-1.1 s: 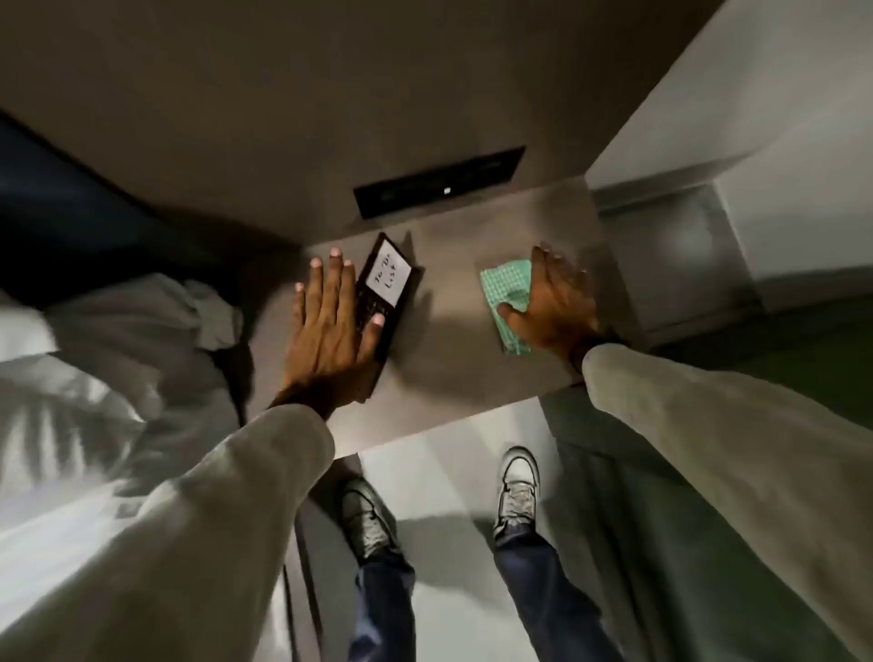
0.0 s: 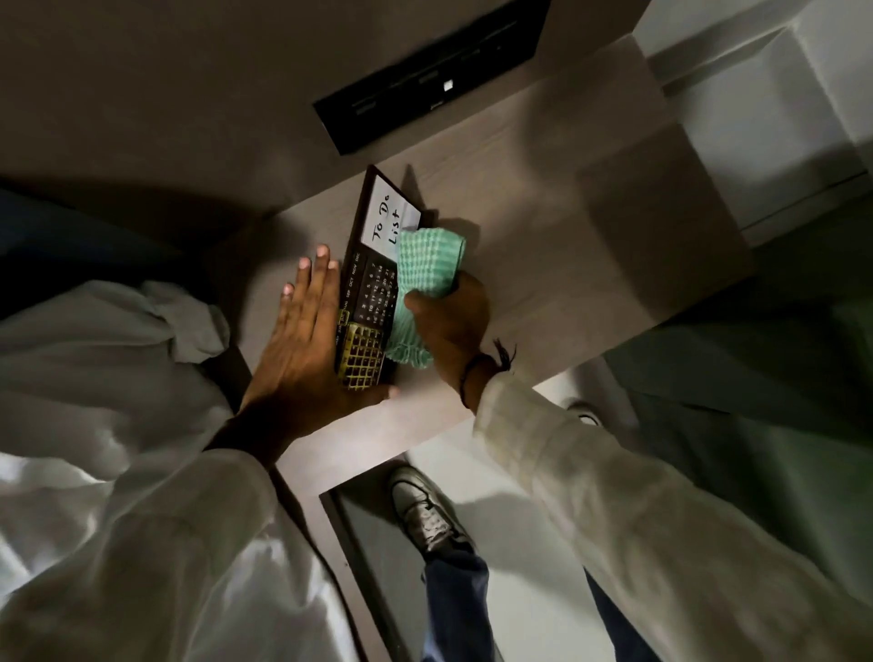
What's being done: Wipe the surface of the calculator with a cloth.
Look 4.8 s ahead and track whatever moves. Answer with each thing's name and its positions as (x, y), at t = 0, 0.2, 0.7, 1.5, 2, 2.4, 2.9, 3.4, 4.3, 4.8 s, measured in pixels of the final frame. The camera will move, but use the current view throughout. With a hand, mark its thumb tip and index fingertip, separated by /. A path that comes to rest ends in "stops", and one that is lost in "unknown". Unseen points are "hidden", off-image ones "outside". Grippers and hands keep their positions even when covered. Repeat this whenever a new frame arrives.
green checked cloth: (424, 291) (409, 294) (411, 301) (405, 296) (395, 273) (387, 279) (399, 305) (390, 302) (394, 272) (392, 269)
left hand: (398, 387)/(327, 268) (395, 387)/(333, 265) (396, 382)/(330, 255) (396, 388)/(330, 255) (399, 385)/(327, 253) (397, 382)/(329, 255) (401, 374)/(327, 253) stops
right hand: (411, 300)/(418, 289) (391, 302)/(401, 296) (400, 317)/(405, 302) (390, 303)/(391, 298) (373, 275)/(383, 273) (372, 283)/(381, 277) (384, 306)/(392, 306) (368, 298)/(384, 298) (384, 272)/(389, 267) (385, 268)/(390, 263)

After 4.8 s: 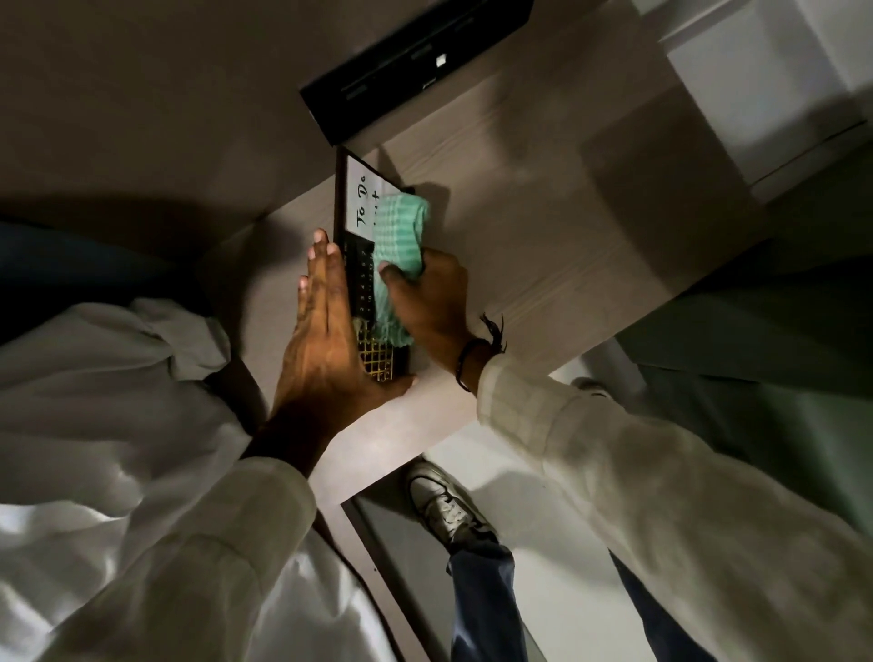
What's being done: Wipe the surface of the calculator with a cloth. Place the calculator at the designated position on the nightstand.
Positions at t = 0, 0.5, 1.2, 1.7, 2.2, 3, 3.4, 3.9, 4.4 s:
dark desk calendar with To Do List note (calculator): (374, 269) (370, 271) (371, 269) (369, 267) (379, 266) (380, 270) (368, 261) (344, 241) (341, 235)
green checked cloth: (398, 265) (392, 293) (401, 283) (393, 256) (551, 215) (542, 227) stops
left hand: (417, 368)/(325, 260) (420, 370)/(323, 262) (420, 371)/(326, 263) (420, 364)/(327, 261) (423, 376)/(329, 251) (304, 347)/(316, 381) (228, 297)/(312, 299) (181, 242)/(244, 245) (203, 251)/(253, 254)
right hand: (388, 264)/(392, 259) (384, 290)/(391, 287) (395, 283)/(393, 278) (388, 264)/(385, 256) (543, 225)/(534, 213) (335, 131)/(363, 184) (402, 121)/(421, 175) (421, 111)/(428, 176) (415, 120)/(411, 184)

